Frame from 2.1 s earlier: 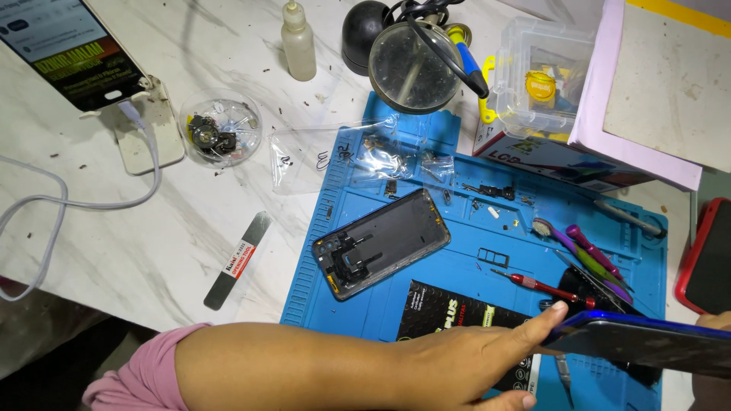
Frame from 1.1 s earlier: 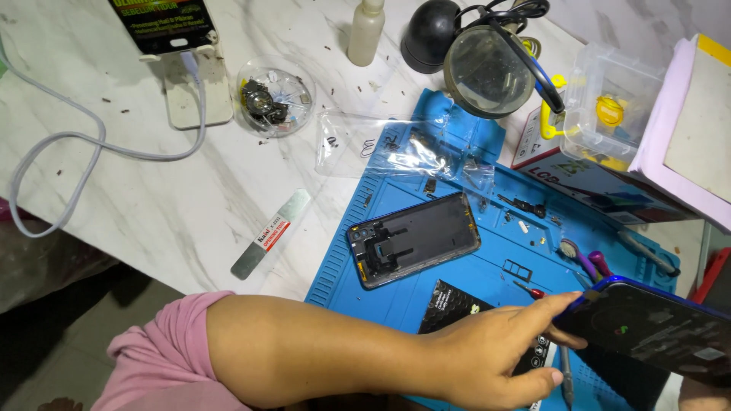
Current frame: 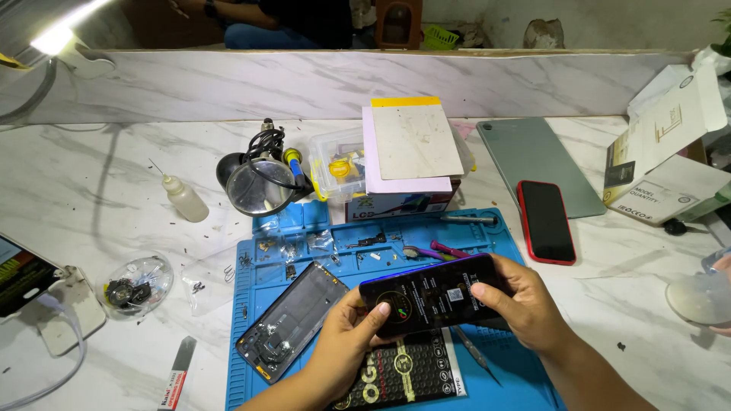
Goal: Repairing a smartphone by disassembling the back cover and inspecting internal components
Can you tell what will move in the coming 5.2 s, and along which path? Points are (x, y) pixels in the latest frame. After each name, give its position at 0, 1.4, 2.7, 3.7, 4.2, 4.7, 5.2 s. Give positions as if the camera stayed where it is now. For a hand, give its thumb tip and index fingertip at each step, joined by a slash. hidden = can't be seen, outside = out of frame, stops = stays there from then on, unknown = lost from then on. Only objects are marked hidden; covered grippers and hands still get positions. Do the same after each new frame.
blue-purple smartphone: (432, 296) (406, 307) (398, 306) (397, 304) (393, 300) stops
left hand: (387, 306)/(392, 295) (364, 288)/(372, 268) (362, 289)/(372, 272) (348, 283)/(375, 272) (349, 281)/(368, 271) (353, 280)/(370, 266) (351, 280)/(369, 264)
right hand: (475, 287)/(460, 267) (439, 338)/(432, 313) (458, 341)/(449, 324) (464, 334)/(456, 321) (464, 340)/(452, 330) (466, 333)/(453, 328) (463, 333)/(455, 326)

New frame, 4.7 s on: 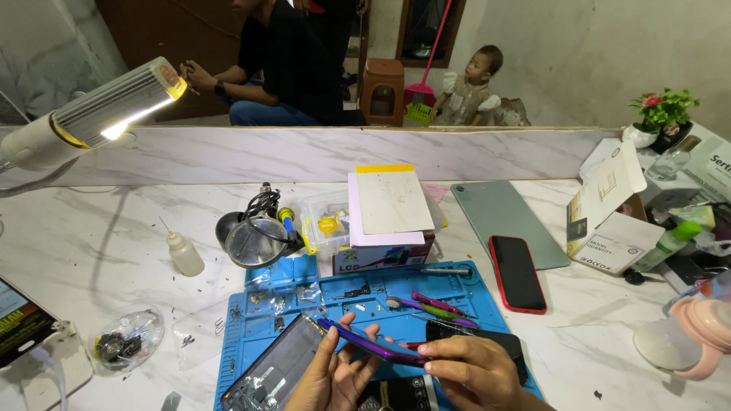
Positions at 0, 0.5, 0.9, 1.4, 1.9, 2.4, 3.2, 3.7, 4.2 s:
left hand: (337, 326)/(354, 314) (335, 326)/(353, 312) (336, 329)/(353, 316) (334, 330)/(350, 316) (336, 331)/(352, 315) (341, 331)/(358, 317) (347, 333)/(356, 314) stops
right hand: (439, 373)/(428, 367) (437, 372)/(429, 365) (439, 375)/(430, 367) (433, 371)/(429, 353) (432, 373)/(429, 363) (431, 384)/(430, 371) (432, 375)/(433, 361) (436, 378)/(433, 363) (435, 387)/(435, 370)

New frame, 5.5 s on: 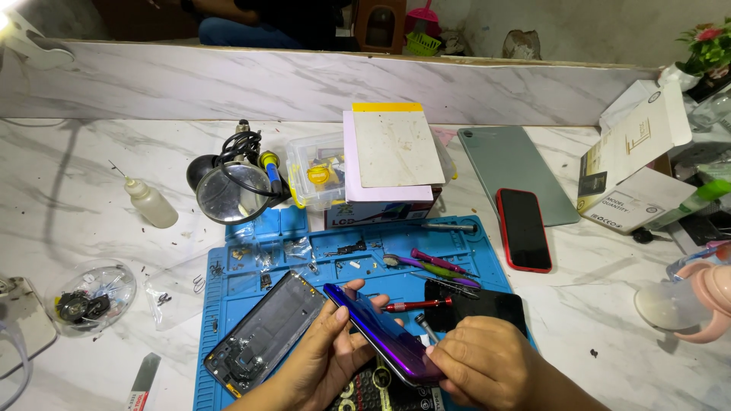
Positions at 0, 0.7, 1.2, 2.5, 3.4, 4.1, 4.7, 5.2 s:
blue-purple smartphone: (382, 335) (375, 312) (376, 314) (371, 315) (374, 323) (374, 325) (374, 325) (371, 317)
left hand: (345, 308)/(361, 283) (332, 294)/(348, 281) (333, 294)/(351, 284) (338, 306)/(329, 268) (364, 324)/(329, 270) (366, 330)/(330, 267) (366, 332)/(331, 268) (374, 338)/(357, 287)
right hand: (444, 384)/(430, 355) (438, 345)/(435, 327) (439, 347)/(432, 328) (453, 312)/(437, 289) (404, 366)/(400, 331) (397, 368)/(394, 328) (396, 371)/(391, 330) (389, 368)/(389, 325)

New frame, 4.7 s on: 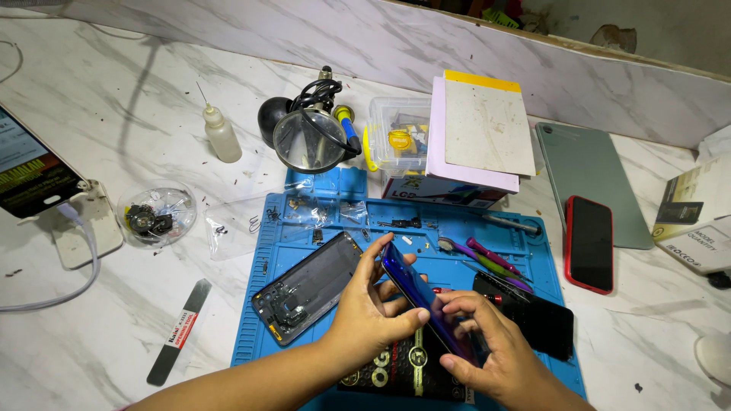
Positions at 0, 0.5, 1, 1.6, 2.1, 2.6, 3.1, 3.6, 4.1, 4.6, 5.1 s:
blue-purple smartphone: (427, 306) (425, 298) (424, 301) (448, 331) (456, 337) (461, 340) (461, 341) (459, 343) stops
left hand: (423, 311)/(392, 239) (430, 320)/(414, 264) (430, 326)/(409, 261) (455, 370)/(438, 289) (461, 400)/(449, 296) (463, 400)/(451, 300) (462, 403)/(450, 299) (464, 400)/(449, 301) (463, 399)/(447, 301) (464, 403)/(448, 306) (467, 404)/(450, 305)
right hand: (442, 356)/(441, 314) (438, 352)/(441, 310) (424, 372)/(431, 308) (461, 364)/(467, 277) (472, 380)/(478, 303) (477, 381)/(475, 301) (473, 381)/(478, 307) (471, 381)/(473, 301) (472, 373)/(467, 293) (472, 371)/(468, 298) (484, 361)/(472, 301)

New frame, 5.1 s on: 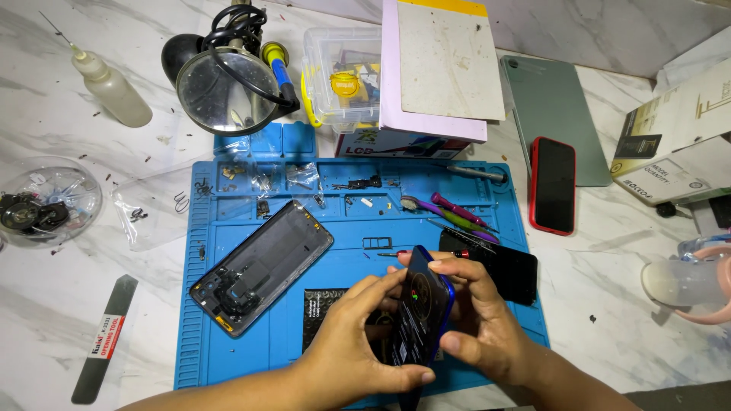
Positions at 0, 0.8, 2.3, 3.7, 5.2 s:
left hand: (431, 378)/(410, 272) (430, 377)/(411, 271) (430, 382)/(413, 272) (416, 387)/(403, 270) (417, 388)/(406, 270)
right hand: (447, 340)/(433, 272) (439, 349)/(433, 271) (442, 346)/(435, 275) (425, 369)/(432, 289) (428, 376)/(431, 270)

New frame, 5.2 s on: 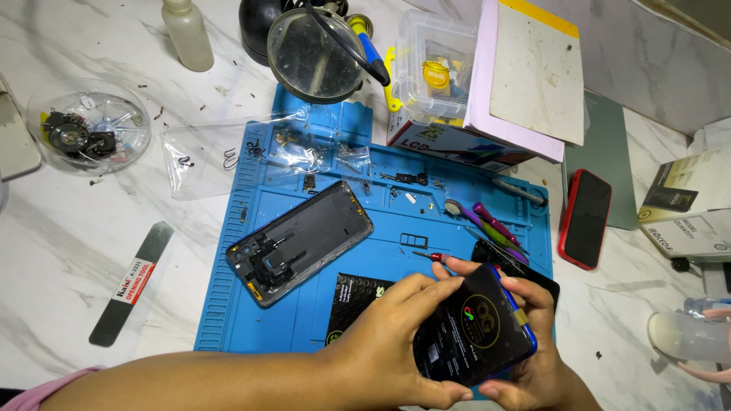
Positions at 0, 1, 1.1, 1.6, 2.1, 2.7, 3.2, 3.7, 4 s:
blue-purple smartphone: (474, 330) (462, 329) (461, 328) (448, 305) (450, 281) (425, 249) (432, 257) stops
left hand: (463, 397)/(463, 277) (454, 359)/(479, 297) (449, 353)/(483, 306) (415, 284)/(455, 281) (422, 264)/(471, 268) (403, 234)/(443, 240) (403, 235)/(442, 246) (397, 234)/(440, 244) (397, 234)/(442, 245)
right hand: (485, 388)/(500, 283) (510, 294)/(520, 252) (524, 293)/(535, 259) (498, 405)/(481, 287) outside/(442, 359) (484, 374)/(473, 377) (466, 345)/(477, 336) (466, 342)/(483, 331) (468, 345)/(483, 332)

